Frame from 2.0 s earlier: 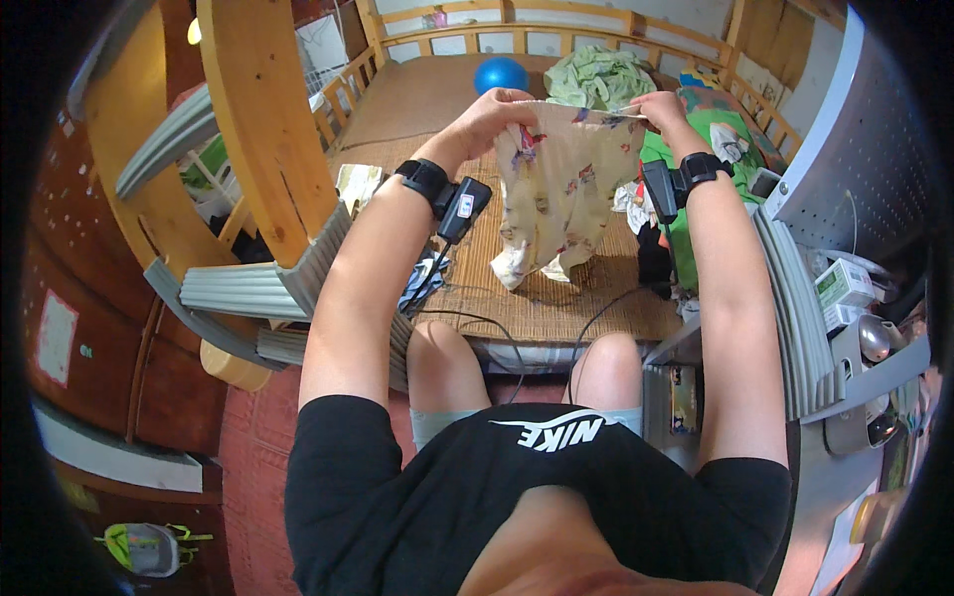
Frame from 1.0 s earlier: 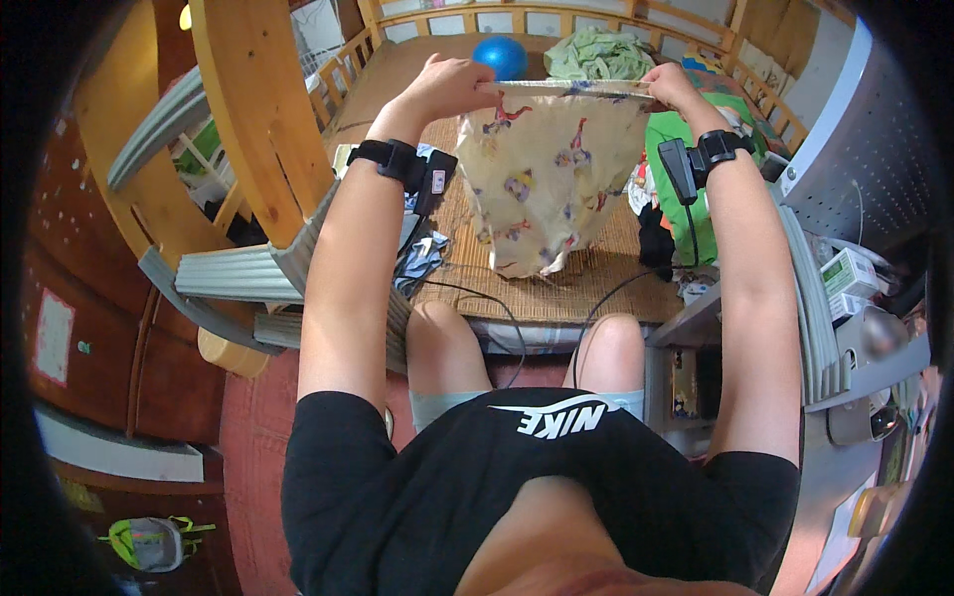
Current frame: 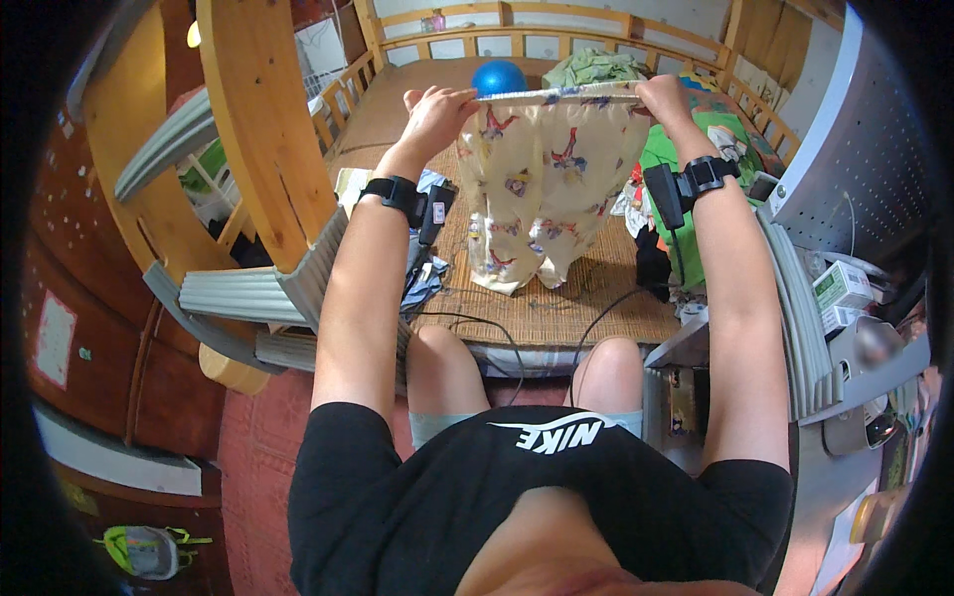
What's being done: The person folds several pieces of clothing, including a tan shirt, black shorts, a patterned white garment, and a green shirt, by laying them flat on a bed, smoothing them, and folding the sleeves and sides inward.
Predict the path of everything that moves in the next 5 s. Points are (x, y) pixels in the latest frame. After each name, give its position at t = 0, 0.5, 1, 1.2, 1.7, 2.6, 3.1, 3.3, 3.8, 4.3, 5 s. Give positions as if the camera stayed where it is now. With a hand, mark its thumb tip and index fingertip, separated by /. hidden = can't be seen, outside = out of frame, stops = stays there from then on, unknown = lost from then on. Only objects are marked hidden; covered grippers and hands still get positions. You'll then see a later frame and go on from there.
cream cartoon-print pants: (543, 179) (544, 177) (547, 179) (549, 183) (542, 139) (533, 138) (523, 105) (506, 115) (542, 40) (551, 223) (551, 248)
left hand: (475, 106)/(475, 91) (466, 105)/(468, 100) (549, 94)/(562, 66) (562, 102)/(565, 91) (534, 21)/(546, 31) outside outside outside outside (521, 289)/(531, 280) (517, 333)/(530, 328)
right hand: (640, 89)/(645, 95) (634, 91)/(636, 94) (565, 80)/(563, 76) (572, 76)/(572, 70) (543, 211)/(539, 224) (615, 40)/(600, 45) (643, 31)/(638, 54) (614, 55)/(622, 77) (615, 9)/(605, 18) (605, 239)/(606, 250) (582, 307)/(571, 276)

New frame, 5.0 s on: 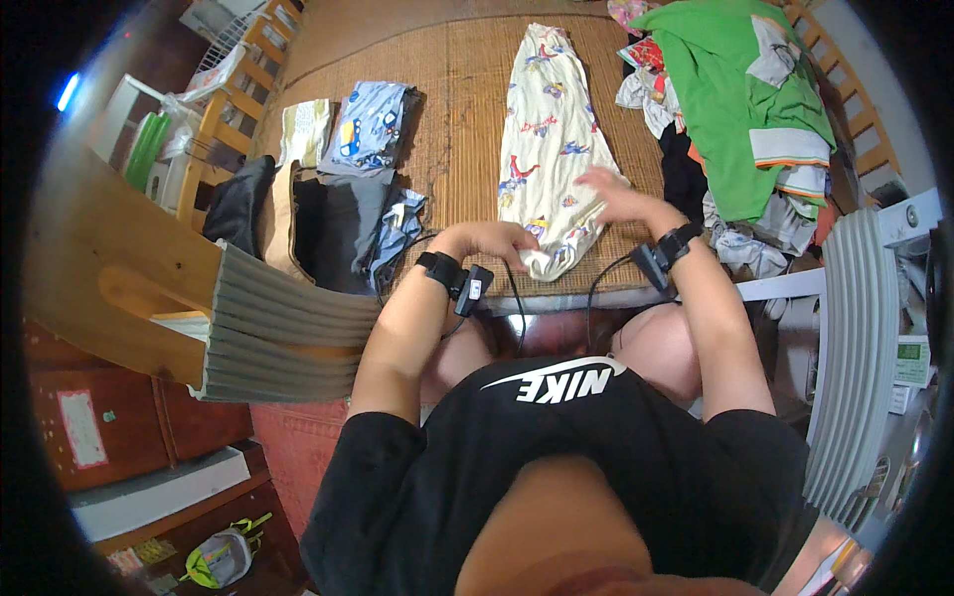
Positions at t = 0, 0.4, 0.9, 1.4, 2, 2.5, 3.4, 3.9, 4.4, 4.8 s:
cream cartoon-print pants: (552, 156) (554, 135) (554, 129) (548, 159) (555, 161) (555, 162) (552, 186) (558, 162) (556, 188) (561, 190)
left hand: (519, 275)/(535, 263) (529, 172)/(537, 166) (518, 191)/(515, 187) (525, 214)/(515, 198) (523, 243)/(513, 189) (502, 242)/(516, 224) (491, 252)/(490, 242) (517, 165)/(513, 171) (519, 230)/(511, 219) (524, 189)/(510, 170)
right hand: (595, 223)/(579, 186) (580, 208)/(570, 200) (578, 189)/(583, 183) (571, 217)/(575, 221) (591, 246)/(596, 222) (599, 242)/(591, 219) (616, 260)/(619, 259) (617, 156)/(604, 172) (598, 233)/(586, 226) (592, 195)/(591, 193)

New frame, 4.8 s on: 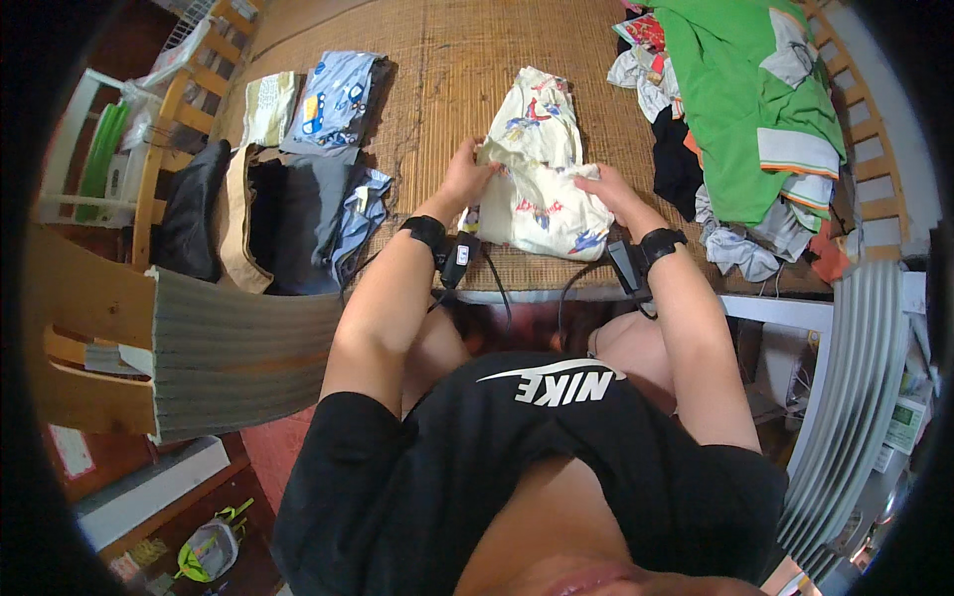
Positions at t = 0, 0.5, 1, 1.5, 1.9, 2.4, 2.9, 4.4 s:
left hand: (498, 169)/(483, 148) (492, 184)/(475, 147) (518, 213)/(511, 175) unknown
right hand: (573, 178)/(572, 176) (575, 169)/(578, 166) (591, 108)/(588, 86) (605, 120)/(612, 112) (580, 110)/(585, 100) (580, 110)/(583, 98) (554, 117)/(551, 90) (556, 229)/(549, 207)

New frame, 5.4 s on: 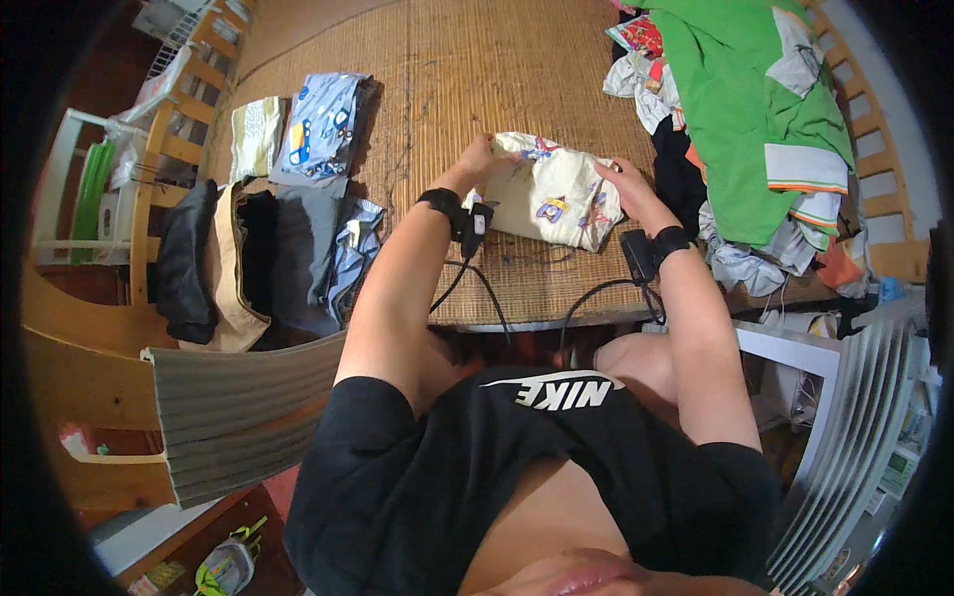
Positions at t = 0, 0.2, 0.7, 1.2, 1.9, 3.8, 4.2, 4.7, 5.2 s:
cream cartoon-print pants: (552, 191) (545, 190) (538, 174) (544, 179) (541, 169) (320, 120) (321, 130) stops
green and white shirt: (763, 89) (763, 89) (763, 89) (763, 89) (763, 89) (763, 89) (763, 89) (763, 89) (762, 68)
left hand: (519, 154)/(493, 144) (520, 171)/(494, 136) (539, 214)/(527, 173) (501, 203)/(474, 183) (517, 158)/(521, 155) (351, 138)/(300, 139) (343, 149)/(341, 138) (386, 143)/(347, 115) (457, 160)/(436, 125)
right hand: (594, 166)/(590, 165) (567, 187)/(581, 148) (552, 245)/(553, 189) (573, 227)/(550, 201) (584, 191)/(567, 182) (587, 166)/(584, 162) (577, 167)/(574, 164) (739, 98)/(756, 98) (807, 132)/(839, 170)

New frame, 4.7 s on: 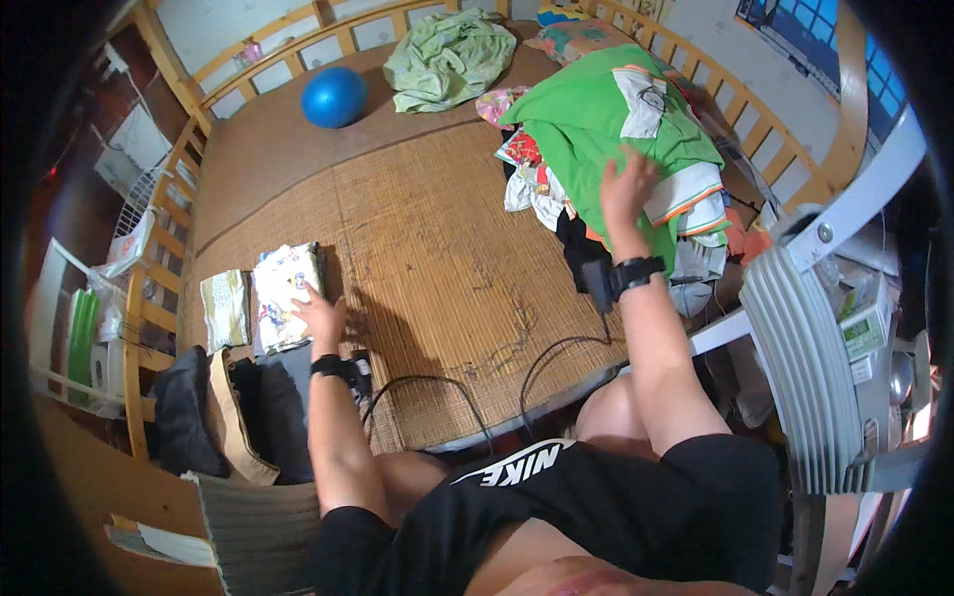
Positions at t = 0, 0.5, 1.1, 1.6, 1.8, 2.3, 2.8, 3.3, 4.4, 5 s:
green and white shirt: (623, 127) (620, 128) (619, 128) (608, 113) (544, 116) (448, 301) (435, 278) (426, 266) (416, 272) (438, 279)
left hand: (342, 304)/(304, 284) (404, 307)/(380, 281) (380, 316)/(364, 298) (384, 308)/(370, 291) (381, 291)/(371, 275) (418, 291)/(414, 280) (387, 273)/(394, 269) (376, 273)/(383, 268) (346, 274)/(353, 265) (341, 279)/(347, 272)
right hand: (608, 167)/(621, 159) (673, 160)/(713, 171) (696, 148)/(714, 156) (651, 38)/(648, 26) (528, 30)/(509, 26) (420, 263)/(414, 256) (451, 342)/(471, 312) (455, 315)/(455, 312) (432, 333)/(442, 325) (502, 269)/(502, 254)

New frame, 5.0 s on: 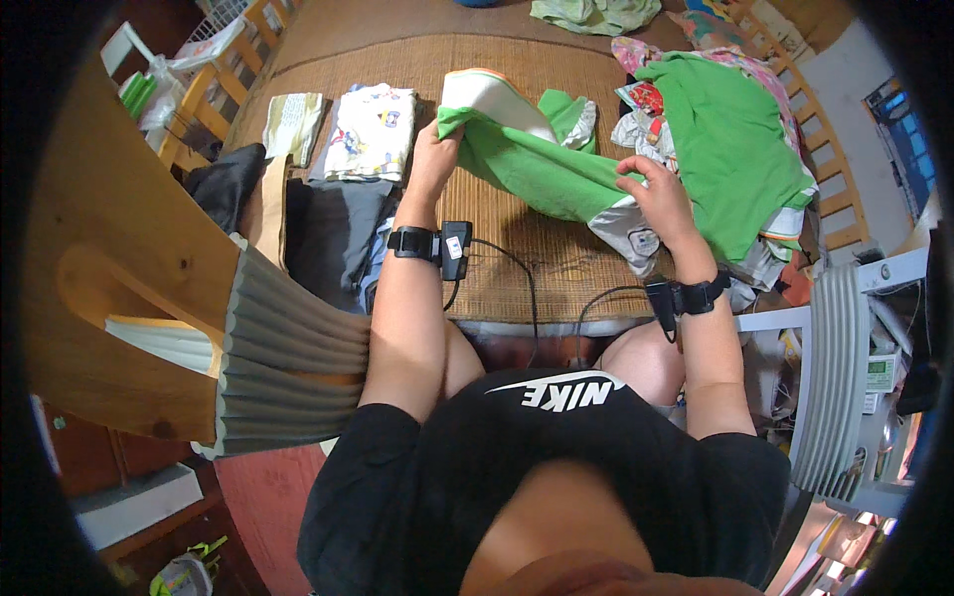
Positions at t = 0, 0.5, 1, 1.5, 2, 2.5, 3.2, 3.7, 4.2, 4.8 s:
green and white shirt: (549, 167) (585, 186) (593, 213) (604, 191) (593, 202) (595, 203) (590, 191) (592, 186) stops
left hand: (462, 123)/(468, 121) (516, 189)/(528, 165) (526, 227)/(542, 201) (597, 165)/(592, 165) (610, 167)/(616, 170) (586, 194)/(596, 182) (577, 207)/(565, 179) (565, 195)/(561, 176) (573, 190)/(577, 177) (565, 174)/(563, 172)
right hand: (626, 180)/(630, 168) (672, 183)/(680, 175) (677, 190)/(675, 183) (671, 190)/(673, 186) (615, 210)/(609, 193) (634, 198)/(633, 214) (634, 180)/(642, 200) (637, 173)/(644, 194) (638, 170)/(640, 190) (633, 169)/(628, 187)

